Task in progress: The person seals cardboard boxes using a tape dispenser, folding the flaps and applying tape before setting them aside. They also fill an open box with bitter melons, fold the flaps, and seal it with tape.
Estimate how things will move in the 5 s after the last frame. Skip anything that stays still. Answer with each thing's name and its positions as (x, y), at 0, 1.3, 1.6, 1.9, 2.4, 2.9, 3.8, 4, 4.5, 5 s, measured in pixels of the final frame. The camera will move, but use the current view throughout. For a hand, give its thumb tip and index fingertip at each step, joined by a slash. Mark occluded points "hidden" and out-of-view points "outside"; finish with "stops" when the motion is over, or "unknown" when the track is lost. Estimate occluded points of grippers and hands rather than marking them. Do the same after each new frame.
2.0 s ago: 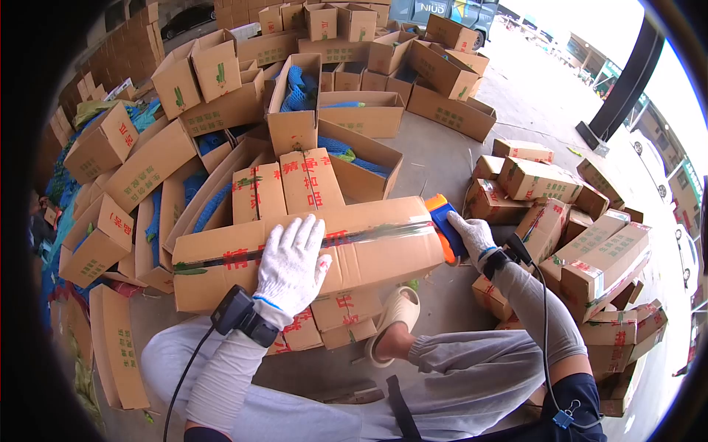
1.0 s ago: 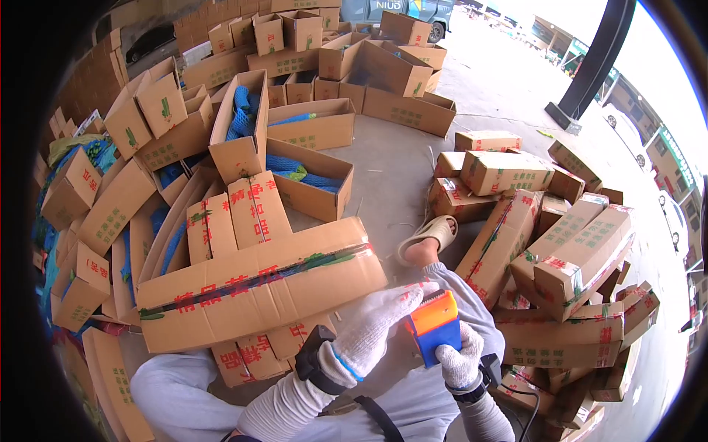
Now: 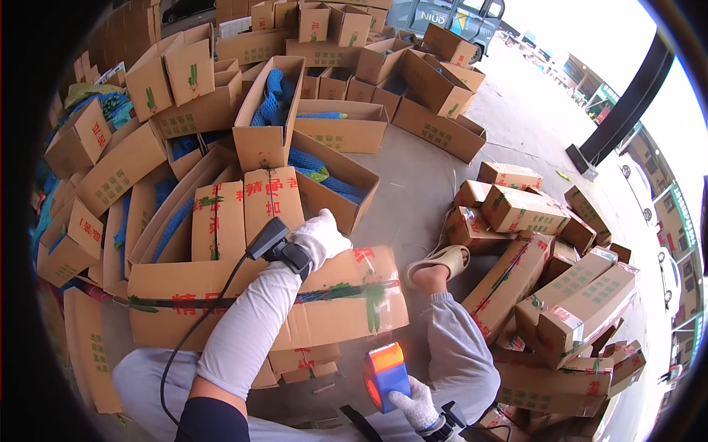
blue and orange tape dispenser: (386, 376) (348, 190) (361, 175) (368, 202) (444, 299) (405, 291) (241, 238) (362, 210) (436, 384) (394, 416)
long printed cardboard box: (268, 298) (252, 287) (245, 282) (245, 287) (249, 287) (248, 290) (236, 321) (242, 328) (267, 332) (267, 332)
left hand: (350, 235)/(336, 238) (306, 182)/(314, 182) (302, 169)/(322, 167) (337, 188)/(345, 190) (345, 252)/(343, 222) (116, 281)/(130, 271) (275, 357)/(316, 367) (269, 381)/(305, 381) (431, 344)/(454, 344) (391, 263)/(397, 264)
right hand: (388, 392)/(387, 383) (378, 144)/(338, 159) (344, 185)/(343, 153) (360, 205)/(355, 184) (412, 311)/(417, 303) (389, 288)/(387, 288) (247, 260)/(258, 254) (339, 250)/(346, 242) (421, 416)/(419, 403) (394, 437)/(386, 427)

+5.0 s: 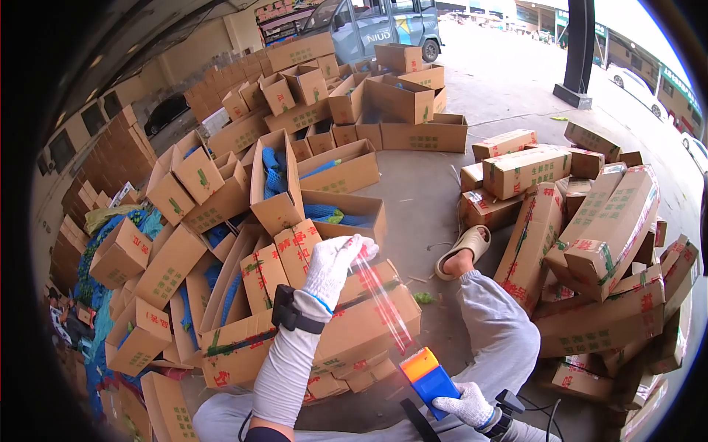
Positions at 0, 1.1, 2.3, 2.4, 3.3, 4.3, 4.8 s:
blue and orange tape dispenser: (429, 381) (358, 227) (520, 251) (531, 253) (321, 339) (339, 318) (342, 182)
long printed cardboard box: (312, 329) (304, 313) (493, 201) (581, 239) stops
long cardboard box of bitter melons: (275, 180) (275, 180) (275, 180) (275, 180) (275, 180) (240, 280) (260, 337)
left hand: (366, 250)/(376, 251) (334, 242)/(351, 239) (386, 291)/(389, 258) (469, 287)/(478, 257) (258, 238)/(249, 215) (253, 375)/(252, 371) (198, 424)/(206, 406)
right hand: (432, 400)/(427, 395) (351, 202)/(343, 202) (477, 251)/(471, 244) (506, 247)/(492, 241) (332, 355)/(335, 341) (337, 337)/(338, 329) (332, 210)/(340, 207)

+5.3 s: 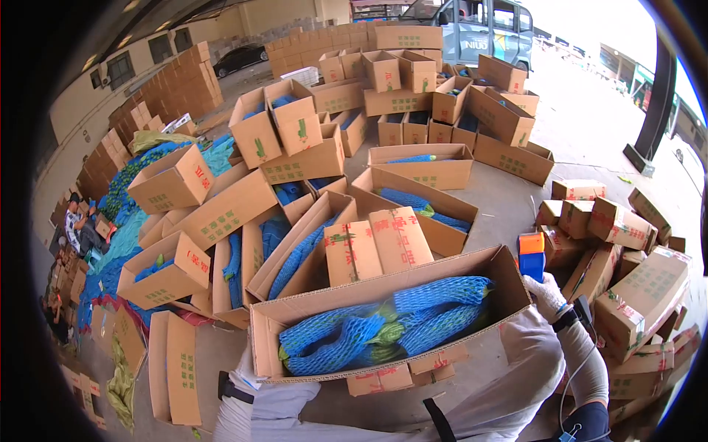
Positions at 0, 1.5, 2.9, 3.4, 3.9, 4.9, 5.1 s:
blue and orange tape dispenser: (531, 255) (499, 247) (425, 300) (426, 300) (412, 296) (398, 313) (397, 316)
long cardboard box of bitter melons: (387, 317) (401, 309) (383, 325) (385, 323) stops
left hand: (246, 335)/(269, 331) (345, 326)/(336, 315) (393, 326)/(382, 302) (374, 324)/(391, 299) (354, 295)/(367, 289) (306, 353)/(302, 344) (306, 366)/(301, 351)
right hand: (525, 273)/(520, 270) (515, 235)/(509, 245) (434, 279)/(444, 287) (436, 280)/(442, 288) (423, 299)/(433, 287) (385, 315)/(420, 294) (379, 316)/(414, 292)

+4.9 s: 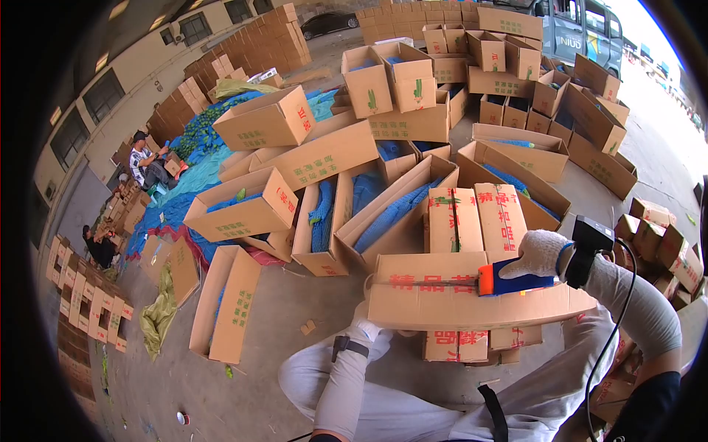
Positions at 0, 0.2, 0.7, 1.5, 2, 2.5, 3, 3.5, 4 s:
blue and orange tape dispenser: (511, 277) (510, 280) (515, 280) (599, 293) (560, 317) (551, 314) (576, 324) (621, 344) (585, 373)
long cardboard box of bitter melons: (476, 291) (475, 293) (478, 298) (510, 292) (515, 296) (523, 291) (524, 282) (553, 285) (553, 285)
left hand: (391, 308)/(388, 299) (388, 322)/(386, 306) (472, 269)/(466, 242) (481, 266)/(475, 243) (493, 265)/(489, 245) (497, 263)/(492, 243) (486, 271)/(486, 245) (625, 308)/(628, 310) (612, 238)/(611, 243)
right hand: (502, 276)/(532, 263) (498, 275)/(527, 260) (503, 282)/(524, 266) (602, 291)/(603, 295) (564, 314)/(559, 317) (538, 296)/(531, 293) (564, 318)/(566, 314) (629, 346)/(622, 347) (585, 383)/(581, 379)

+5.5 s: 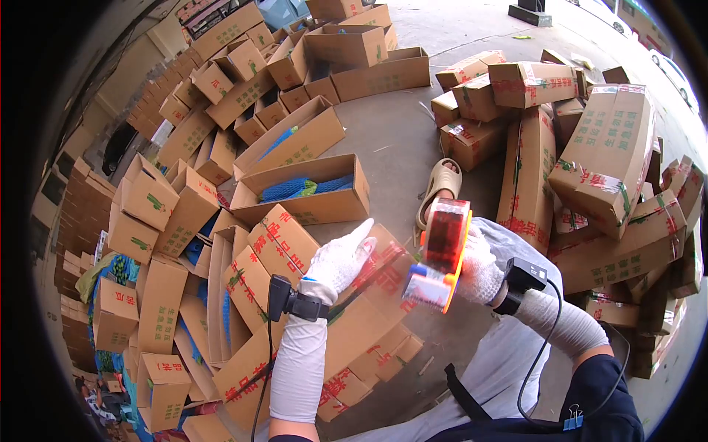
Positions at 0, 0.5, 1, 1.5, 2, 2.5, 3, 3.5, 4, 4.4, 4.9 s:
blue and orange tape dispenser: (439, 254) (411, 295) (311, 271) (314, 221) (457, 358) (471, 363) (464, 324) (336, 179) (391, 245) (431, 248) (420, 276)
long cardboard box of bitter melons: (321, 326) (308, 326) (329, 350) (311, 377) (316, 354) (316, 354) (340, 340) (316, 335) (324, 347) (334, 333) (546, 85)
left hand: (371, 243)/(364, 224) (231, 380)/(235, 372) outside/(411, 421) (361, 409)/(345, 385) (367, 380)/(396, 347) (412, 339)/(427, 331) (358, 250)/(350, 242) (310, 232)/(302, 238) (355, 237)/(361, 256) (237, 397)/(230, 388) (521, 276)/(495, 217)
right hand: (431, 269)/(429, 256) (391, 317)/(395, 306) (316, 302)/(322, 292) (319, 265)/(321, 254) (461, 387)/(451, 360) (471, 396)/(468, 379) (460, 342)/(447, 333) (323, 190)/(317, 186) (386, 242)/(370, 227) (431, 279)/(425, 277) (470, 230)/(463, 231)

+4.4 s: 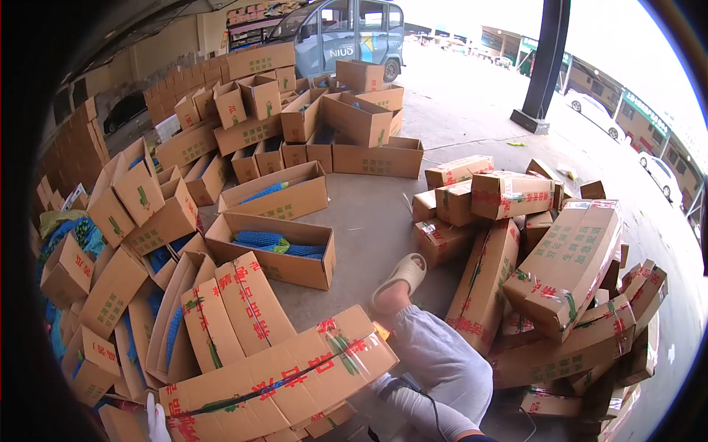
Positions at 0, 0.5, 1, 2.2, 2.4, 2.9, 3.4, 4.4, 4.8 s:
blue and orange tape dispenser: (381, 330) (366, 352) (344, 380) (266, 382) (298, 371) (293, 357) (394, 305) (276, 351) (335, 277)
long cardboard box of bitter melons: (279, 381) (517, 205) hidden (548, 189) stops
long cardboard box of bitter melons: (175, 318) (175, 318) (174, 328) outside outside (123, 432) (258, 363) stops
left hand: (171, 408)/(165, 398) (450, 365)/(437, 317) (159, 403)/(154, 396) outside outside unknown
right hand: (374, 357)/(369, 354) (417, 322)/(412, 322) (326, 395)/(332, 388) (266, 405)/(268, 394) (292, 394)/(294, 389) (284, 368)/(285, 368) (386, 326)/(383, 328) (285, 356)/(299, 345) (355, 279)/(336, 278)

